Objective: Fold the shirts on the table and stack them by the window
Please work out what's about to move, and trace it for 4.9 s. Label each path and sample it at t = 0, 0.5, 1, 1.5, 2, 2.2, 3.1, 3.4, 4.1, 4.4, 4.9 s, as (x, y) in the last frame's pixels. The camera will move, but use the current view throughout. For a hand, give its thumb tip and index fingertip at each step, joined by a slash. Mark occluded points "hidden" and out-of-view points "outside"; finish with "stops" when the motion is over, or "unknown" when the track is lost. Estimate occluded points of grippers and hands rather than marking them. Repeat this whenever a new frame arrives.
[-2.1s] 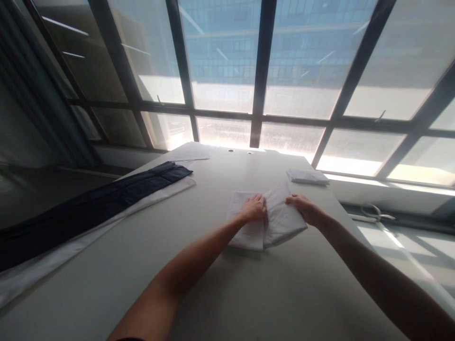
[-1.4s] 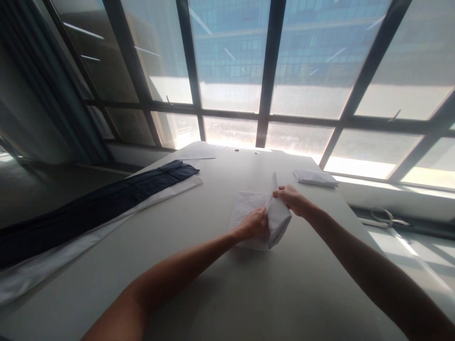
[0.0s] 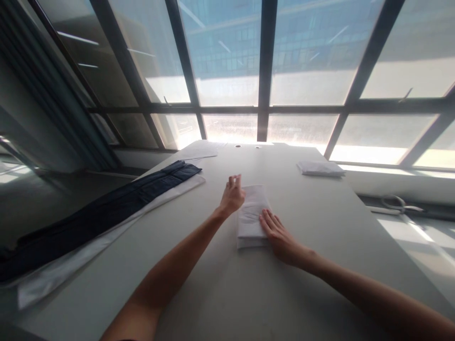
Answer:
white folded shirt: (252, 216) (253, 219) (257, 211) (267, 214) stops
white folded shirt: (321, 170) (321, 170) (321, 170) (321, 170) (321, 170) (321, 170) (321, 170) (321, 170) (321, 170) (319, 168) (306, 181)
left hand: (246, 193)/(246, 178) (266, 197)/(268, 193) (249, 196)/(246, 190) (270, 216)/(274, 200) (268, 207)/(266, 197) (258, 205)/(255, 196) (255, 224)/(258, 209) (253, 227)/(258, 210) (257, 228)/(262, 210) (257, 229)/(262, 210) (254, 211)/(253, 199)
right hand: (278, 240)/(258, 215) (275, 245)/(260, 226) (255, 236)/(245, 219) (264, 208)/(264, 195) (270, 203)/(274, 197) (278, 203)/(281, 195) (272, 221)/(268, 205) (281, 220)/(277, 206) (307, 178)/(310, 170) (304, 176)/(306, 170) (296, 185)/(291, 182)

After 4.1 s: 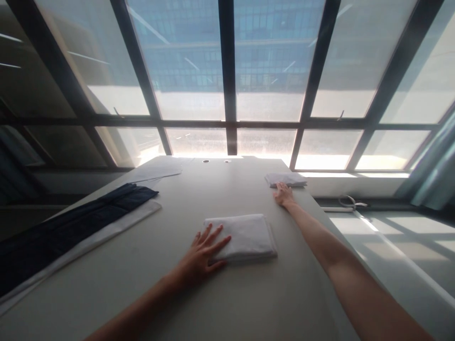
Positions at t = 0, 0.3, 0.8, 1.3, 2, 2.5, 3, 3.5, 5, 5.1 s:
white folded shirt: (239, 237) (239, 237) (239, 237) (238, 247) (275, 186) (275, 192) (286, 191) (283, 184) (251, 208) (251, 208)
white folded shirt: (287, 179) (285, 182) (273, 198) (274, 202) (274, 202) (274, 202) (284, 203) (284, 193) (265, 201) (265, 201)
left hand: (224, 261)/(230, 237) (225, 263)/(230, 238) (218, 242)/(220, 226) (213, 242)/(213, 243) (260, 180)/(253, 178) (250, 187)/(251, 192) (255, 200)/(255, 201) (229, 221)/(232, 210) (237, 230)/(242, 222) (235, 231)/(241, 223)
right hand: (275, 192)/(278, 184) (273, 190)/(275, 184) (264, 202)/(260, 199) (265, 236)/(268, 235) (292, 187)/(296, 182) (295, 193)/(298, 189) (266, 210)/(268, 197) (270, 200)/(272, 189) (240, 224)/(237, 217) (242, 224)/(238, 218)

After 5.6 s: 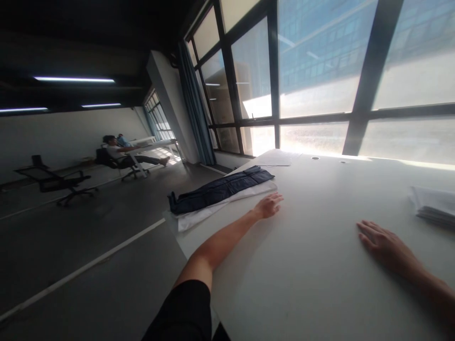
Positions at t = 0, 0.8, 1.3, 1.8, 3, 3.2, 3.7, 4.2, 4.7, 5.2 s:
navy button-up shirt: (220, 189) (217, 190) (217, 192) (250, 215) (336, 238) (336, 239) (329, 250) (323, 243) (323, 238) (324, 242)
left hand: (279, 206)/(284, 199) (216, 201)/(221, 194) (230, 192)/(230, 193) (274, 224)/(276, 212) (323, 229)/(334, 220) (324, 229)/(332, 219) (315, 252)/(317, 234) (315, 231)/(319, 219) (315, 232)/(318, 220) (319, 238)/(320, 223)
right hand: (360, 235)/(353, 225) (363, 234)/(357, 225) (361, 234)/(356, 225) (359, 233)/(354, 223) (369, 223)/(373, 211) (353, 228)/(361, 211) (335, 231)/(337, 222) (347, 206)/(348, 203) (354, 191)/(357, 198) (328, 206)/(339, 200)

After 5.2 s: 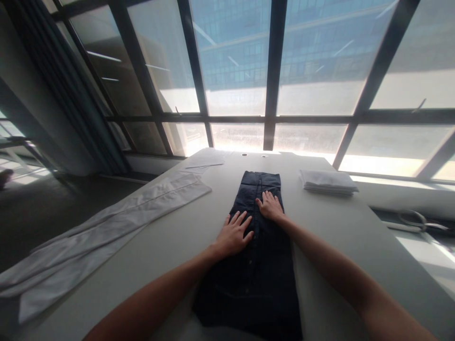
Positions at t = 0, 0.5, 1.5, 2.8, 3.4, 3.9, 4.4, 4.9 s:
navy button-up shirt: (256, 237) (258, 235) (259, 203) (260, 211) (254, 210) (254, 214) (254, 228) (252, 229)
left hand: (253, 233)/(252, 218) (253, 223)/(254, 211) (261, 233)/(264, 218) (235, 214)/(246, 207) (221, 211)/(222, 209) (233, 215)/(226, 205) (236, 209)/(235, 206) (235, 210)/(232, 202)
right hand: (257, 199)/(264, 192) (265, 232)/(270, 216) (266, 204)/(266, 196) (271, 231)/(269, 221) (271, 232)/(268, 222) (268, 239)/(267, 230) (268, 232)/(266, 232) (259, 215)/(264, 207)

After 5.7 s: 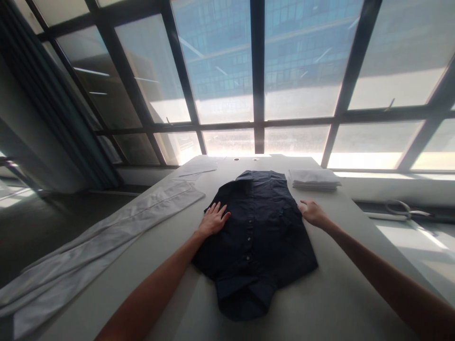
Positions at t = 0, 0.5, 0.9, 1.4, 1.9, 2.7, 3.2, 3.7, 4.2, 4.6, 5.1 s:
navy button-up shirt: (252, 230) (249, 233) (249, 228) (249, 228) (251, 232) (250, 217) stops
left hand: (229, 213)/(226, 205) (231, 210)/(228, 204) (229, 189)/(227, 185) (231, 194)/(231, 188) (226, 225)/(225, 213) (224, 214)/(225, 206) (223, 213)/(226, 206) (198, 199)/(200, 198) (196, 204)/(198, 198) (217, 211)/(217, 204) (216, 210)/(216, 203)
right hand: (298, 204)/(297, 201) (272, 206)/(274, 201) (272, 207)/(274, 201) (272, 207)/(274, 202) (274, 207)/(275, 202) (273, 197)/(273, 194) (269, 204)/(270, 198) (269, 204)/(270, 198) (269, 204)/(270, 198) (269, 203)/(270, 197) (277, 207)/(280, 208)

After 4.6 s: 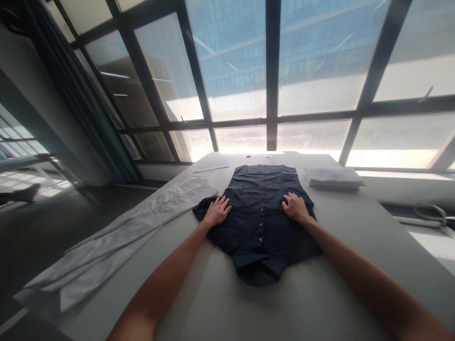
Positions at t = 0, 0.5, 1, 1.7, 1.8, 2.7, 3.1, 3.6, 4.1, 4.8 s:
left hand: (230, 207)/(230, 200) (229, 205)/(229, 199) (229, 206)/(229, 199) (228, 205)/(228, 198) (228, 205)/(228, 198) (237, 208)/(235, 200) (261, 225)/(263, 213) (260, 225)/(262, 212) (258, 222)/(259, 209) (258, 218)/(258, 206)
right hand: (283, 201)/(283, 195) (292, 206)/(294, 206) (315, 196)/(311, 189) (290, 205)/(290, 194) (284, 209)/(287, 198) (313, 207)/(317, 198) (270, 210)/(271, 200) (277, 206)/(281, 197) (290, 201)/(296, 194) (287, 204)/(288, 195)

